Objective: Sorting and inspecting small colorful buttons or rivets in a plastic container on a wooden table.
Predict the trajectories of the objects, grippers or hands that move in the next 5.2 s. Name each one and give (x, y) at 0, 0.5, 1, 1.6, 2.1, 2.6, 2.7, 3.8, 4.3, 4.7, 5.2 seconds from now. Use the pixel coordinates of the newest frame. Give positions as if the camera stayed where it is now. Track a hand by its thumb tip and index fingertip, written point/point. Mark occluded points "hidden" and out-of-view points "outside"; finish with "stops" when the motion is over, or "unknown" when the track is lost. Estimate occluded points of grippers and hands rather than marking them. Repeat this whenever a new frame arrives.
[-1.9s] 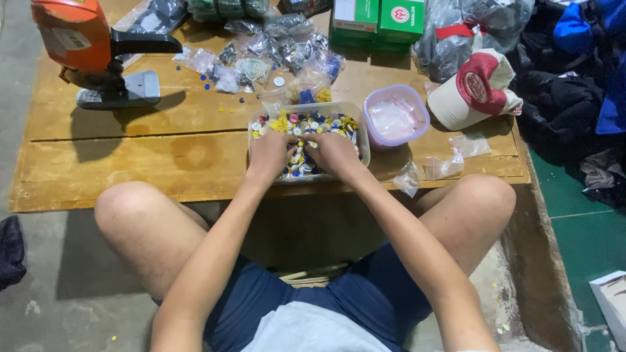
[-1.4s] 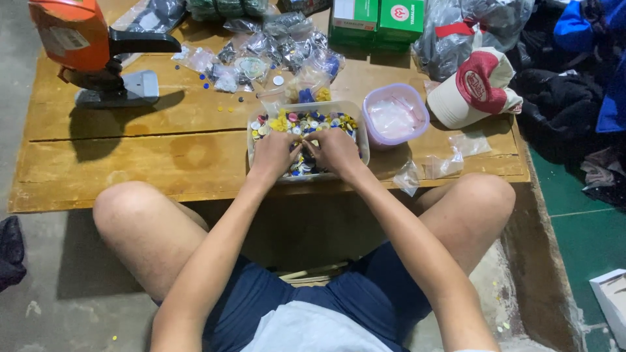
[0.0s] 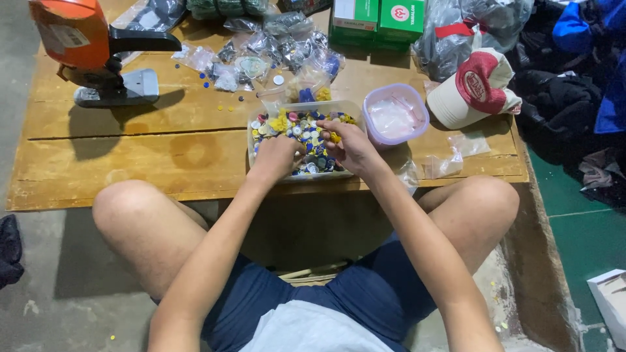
handful of yellow buttons: (334, 138) (330, 143) (322, 147) hidden hidden hidden (339, 129) hidden hidden hidden hidden
left hand: (299, 160)/(303, 156) (304, 135)/(307, 132) (310, 138)/(315, 136) (302, 144)/(302, 144) (304, 151)/(305, 150) (306, 159)/(309, 149) (307, 159)/(309, 150) (306, 139)/(306, 136) (321, 135)/(326, 127) (318, 133)/(321, 123) (306, 149)/(309, 144)
right hand: (325, 123)/(319, 121) (320, 126)/(313, 128) (316, 132)/(306, 137) (327, 124)/(324, 137) (318, 153)/(316, 151) (339, 122)/(340, 129) (343, 117)/(344, 128) (317, 143)/(317, 148) (321, 130)/(327, 139) (328, 123)/(320, 129) (316, 146)/(314, 144)

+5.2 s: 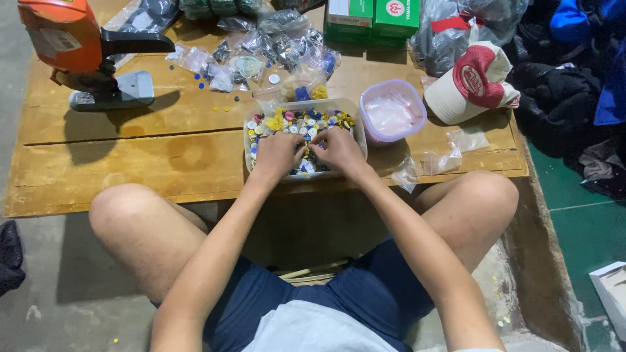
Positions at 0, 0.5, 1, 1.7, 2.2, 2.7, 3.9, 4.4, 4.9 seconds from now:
left hand: (303, 148)/(305, 143) (301, 143)/(304, 140) (321, 142)/(322, 136) (282, 163)/(289, 155) (300, 139)/(306, 134) (306, 144)/(314, 135) (284, 119)/(287, 103) (331, 141)/(341, 114) (284, 110)/(245, 89)
right hand: (312, 146)/(310, 143) (311, 145)/(310, 146) (315, 121)/(314, 135) (328, 116)/(335, 133) (324, 122)/(312, 131) (312, 134)/(304, 136) (318, 142)/(302, 135) (317, 127)/(306, 132) (313, 127)/(324, 146)

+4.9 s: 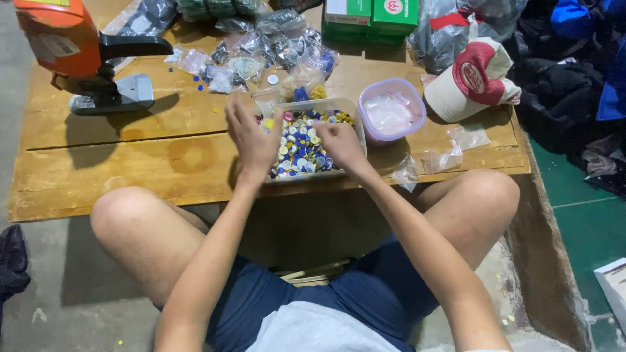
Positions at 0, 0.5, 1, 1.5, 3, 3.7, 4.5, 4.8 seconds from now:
small clear zip bag with yellow buttons: (268, 106) (268, 111) (298, 130) (302, 136) (306, 142) (304, 145) (302, 149) (301, 150)
handful of yellow buttons: (321, 147) (323, 145) (328, 130) (332, 128) (323, 136) (321, 139) (315, 145) (312, 144)
left hand: (282, 111)/(243, 90) (274, 108)/(276, 102) (308, 141)/(301, 120) (318, 143)/(304, 122) (322, 156)/(311, 133) (320, 153)/(310, 136) stops
right hand: (312, 127)/(323, 146) (315, 131)/(313, 134) (333, 136)/(320, 118) (335, 137)/(328, 114) (322, 143)/(314, 127) (324, 149)/(310, 135) stops

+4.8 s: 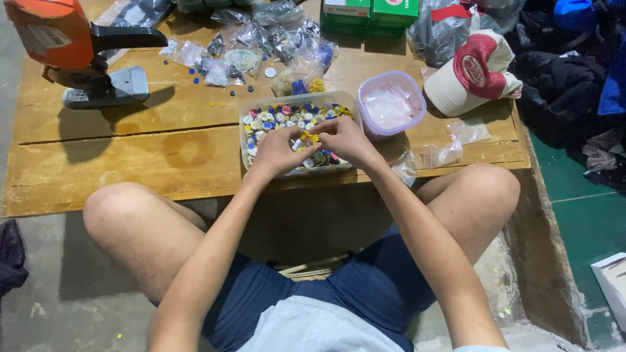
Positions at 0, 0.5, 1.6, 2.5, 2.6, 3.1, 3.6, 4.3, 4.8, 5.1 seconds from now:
small clear zip bag with yellow buttons: (299, 144) (307, 147) (305, 135) (304, 135) (304, 133) (304, 138) (284, 126) (293, 132) (288, 124) (288, 124)
handful of yellow buttons: (310, 138) (316, 133) (320, 129) (311, 135) (310, 134) (297, 135) (283, 136) hidden hidden hidden
left hand: (318, 147)/(308, 135) (317, 157)/(311, 123) (318, 145)/(310, 120) (319, 144)/(313, 117) (320, 143)/(313, 116) (324, 149)/(316, 116) (278, 99)/(289, 103) (294, 118)/(299, 128) (292, 114)/(293, 126) (288, 114)/(287, 129)
right hand: (321, 140)/(309, 131) (319, 136)/(308, 124) (324, 130)/(311, 116) (319, 126)/(310, 112) (320, 120)/(311, 108) (322, 108)/(317, 107) (325, 114)/(324, 110) (324, 130)/(313, 125) (328, 135)/(316, 126) (320, 129)/(317, 124)

